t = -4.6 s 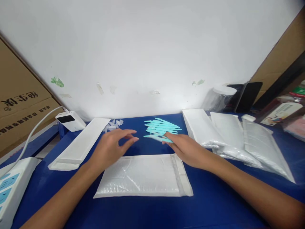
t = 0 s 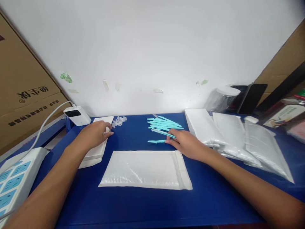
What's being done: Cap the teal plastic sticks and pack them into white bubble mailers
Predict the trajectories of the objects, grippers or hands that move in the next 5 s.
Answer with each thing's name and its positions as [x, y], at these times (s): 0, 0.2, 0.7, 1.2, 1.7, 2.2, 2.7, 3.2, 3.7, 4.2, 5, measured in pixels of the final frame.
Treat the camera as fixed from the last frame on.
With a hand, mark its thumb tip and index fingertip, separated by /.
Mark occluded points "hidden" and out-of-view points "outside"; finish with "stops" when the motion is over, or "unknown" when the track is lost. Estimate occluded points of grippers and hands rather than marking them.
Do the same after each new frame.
bunch of teal plastic sticks: [164, 134] [164, 134] [164, 134] [168, 131] [166, 135] [166, 134] [164, 139] [161, 143] [166, 127] [175, 117] [175, 124]
clear plastic cap: [107, 130] [106, 131] [108, 130] [122, 127] [140, 130] [140, 130] [146, 138] hidden hidden hidden hidden
left hand: [113, 133]/[111, 131] [112, 133]/[109, 133] [112, 132]/[111, 132] [126, 127]/[126, 127] [139, 128]/[139, 127] [138, 130]/[138, 127] [145, 138]/[145, 134] [154, 146]/[152, 139] [112, 127]/[115, 123] [143, 119]/[152, 114] [142, 118]/[145, 119]
right hand: [166, 140]/[171, 141] [166, 140]/[171, 142] [165, 140]/[172, 143] [167, 135]/[176, 141] [164, 139]/[177, 145] [167, 135]/[180, 142] [164, 141]/[176, 146] [160, 149]/[169, 154] [170, 132]/[176, 133] [176, 122]/[184, 128] [176, 128]/[185, 133]

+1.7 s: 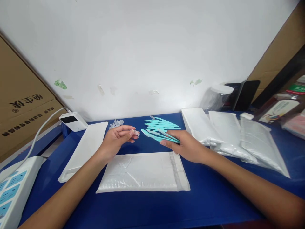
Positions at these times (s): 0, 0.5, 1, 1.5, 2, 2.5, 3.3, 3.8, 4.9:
bunch of teal plastic sticks: [162, 136] [162, 135] [160, 141] [157, 145] [164, 128] [171, 118] [171, 124] [168, 130] [173, 125]
clear plastic cap: [137, 133] [137, 132] [143, 141] hidden hidden hidden hidden hidden hidden
clear plastic cap: [152, 117] [152, 117] [152, 117] [152, 117] [152, 117] hidden hidden [140, 126] [141, 128]
left hand: [135, 131]/[136, 129] [135, 133]/[135, 129] [141, 141]/[142, 137] [150, 148]/[149, 141] [110, 130]/[112, 127] [139, 121]/[149, 116] [139, 121]/[142, 121] [138, 124]/[140, 122] [140, 130]/[139, 126]
right hand: [161, 141]/[173, 146] [163, 137]/[177, 143] [160, 143]/[173, 147] [156, 151]/[166, 155] [167, 133]/[173, 133] [173, 123]/[180, 128] [172, 129]/[181, 133] [166, 136]/[174, 142] [168, 128]/[177, 137]

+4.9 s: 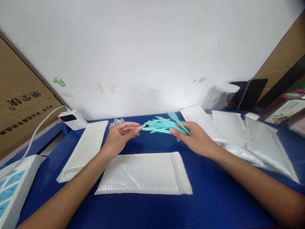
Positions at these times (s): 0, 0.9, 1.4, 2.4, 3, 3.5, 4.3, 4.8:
white bubble mailer: [144, 174] [144, 174] [144, 174] [143, 161] [142, 165] [140, 170] [140, 160] [139, 159]
bunch of teal plastic sticks: [175, 125] [165, 143] [174, 133] [176, 148] [174, 148] [177, 163] [172, 138] [165, 129]
clear plastic cap: [142, 127] [150, 140] hidden hidden hidden hidden hidden hidden
left hand: [141, 129]/[140, 125] [150, 141]/[151, 138] [156, 201]/[158, 145] [158, 168]/[156, 130] [151, 139]/[150, 148] [151, 142]/[145, 153] [143, 130]/[135, 142] [137, 125]/[132, 140]
right hand: [171, 129]/[179, 137] [163, 148]/[169, 154] [171, 140]/[176, 142] [174, 140]/[181, 149] [175, 140]/[175, 142] [172, 145]/[175, 148] [180, 122]/[174, 121] [173, 134]/[167, 116]

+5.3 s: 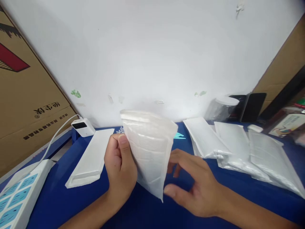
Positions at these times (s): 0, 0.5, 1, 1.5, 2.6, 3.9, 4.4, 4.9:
white bubble mailer: [149, 151] [156, 139] [149, 174] [149, 177] stops
pair of teal plastic sticks: hidden hidden hidden hidden [164, 140] [164, 144] [164, 146] [167, 131]
clear plastic cap: hidden hidden hidden hidden [143, 141] [145, 141] [150, 146] [153, 125]
left hand: [123, 138]/[131, 147] [141, 139]/[142, 152] [153, 154]/[148, 166] [124, 134]/[123, 133] [143, 140]/[144, 142] [144, 141]/[145, 141] [149, 146]/[151, 144] [124, 136]/[127, 135]
right hand: [162, 189]/[161, 169] [169, 155]/[173, 159] [177, 142]/[174, 139] [176, 141]/[177, 144] [179, 138]/[180, 142] [178, 140]/[180, 144] [177, 141]/[178, 145] [180, 131]/[183, 136]

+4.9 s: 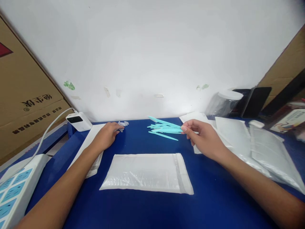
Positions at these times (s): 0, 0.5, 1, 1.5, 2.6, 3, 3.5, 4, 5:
white bubble mailer: [147, 173] [147, 173] [147, 173] [147, 173] [147, 173] [147, 173] [147, 173] [147, 173] [144, 159]
pair of teal plastic sticks: [167, 125] [165, 127] [165, 131] [164, 133] [162, 137] [162, 136] [162, 134] [166, 140] [182, 129]
clear plastic cap: [152, 118] [148, 120] [147, 124] [145, 130] hidden hidden hidden hidden hidden
clear plastic cap: hidden [131, 133] [147, 137] [149, 140] [149, 137] [148, 136] [148, 133] [151, 138] hidden
left hand: [121, 130]/[125, 129] [132, 134]/[130, 136] [146, 139]/[147, 143] [148, 141]/[148, 144] [149, 138]/[150, 135] [146, 134]/[148, 133] [145, 134]/[147, 131] [153, 141]/[154, 138] [154, 166]/[153, 144]
right hand: [180, 125]/[183, 130] [179, 126]/[181, 132] [179, 127]/[181, 131] [179, 129]/[181, 133] [173, 136]/[176, 139] [175, 133]/[176, 134] [175, 134]/[176, 135] [172, 140]/[168, 142] [195, 127]/[199, 137]

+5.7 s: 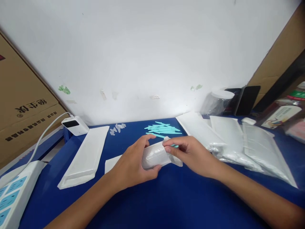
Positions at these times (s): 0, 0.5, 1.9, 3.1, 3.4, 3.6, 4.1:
white bubble mailer: [147, 159] [142, 169] [141, 172] [138, 171] stops
teal plastic stick: [158, 135] [158, 135] [158, 135] [159, 136] [157, 142] [157, 145] [156, 139]
left hand: [160, 168]/[155, 137] [151, 145]/[145, 157] [153, 147]/[146, 159] [115, 133]/[120, 132] [110, 136]/[115, 134] [112, 136]/[114, 136] [124, 140]/[121, 140]
right hand: [165, 147]/[161, 154] [163, 157]/[158, 158] [172, 170]/[169, 177] [171, 142]/[169, 139] [171, 141]/[173, 144] [172, 142]/[174, 145] [173, 137]/[174, 141]

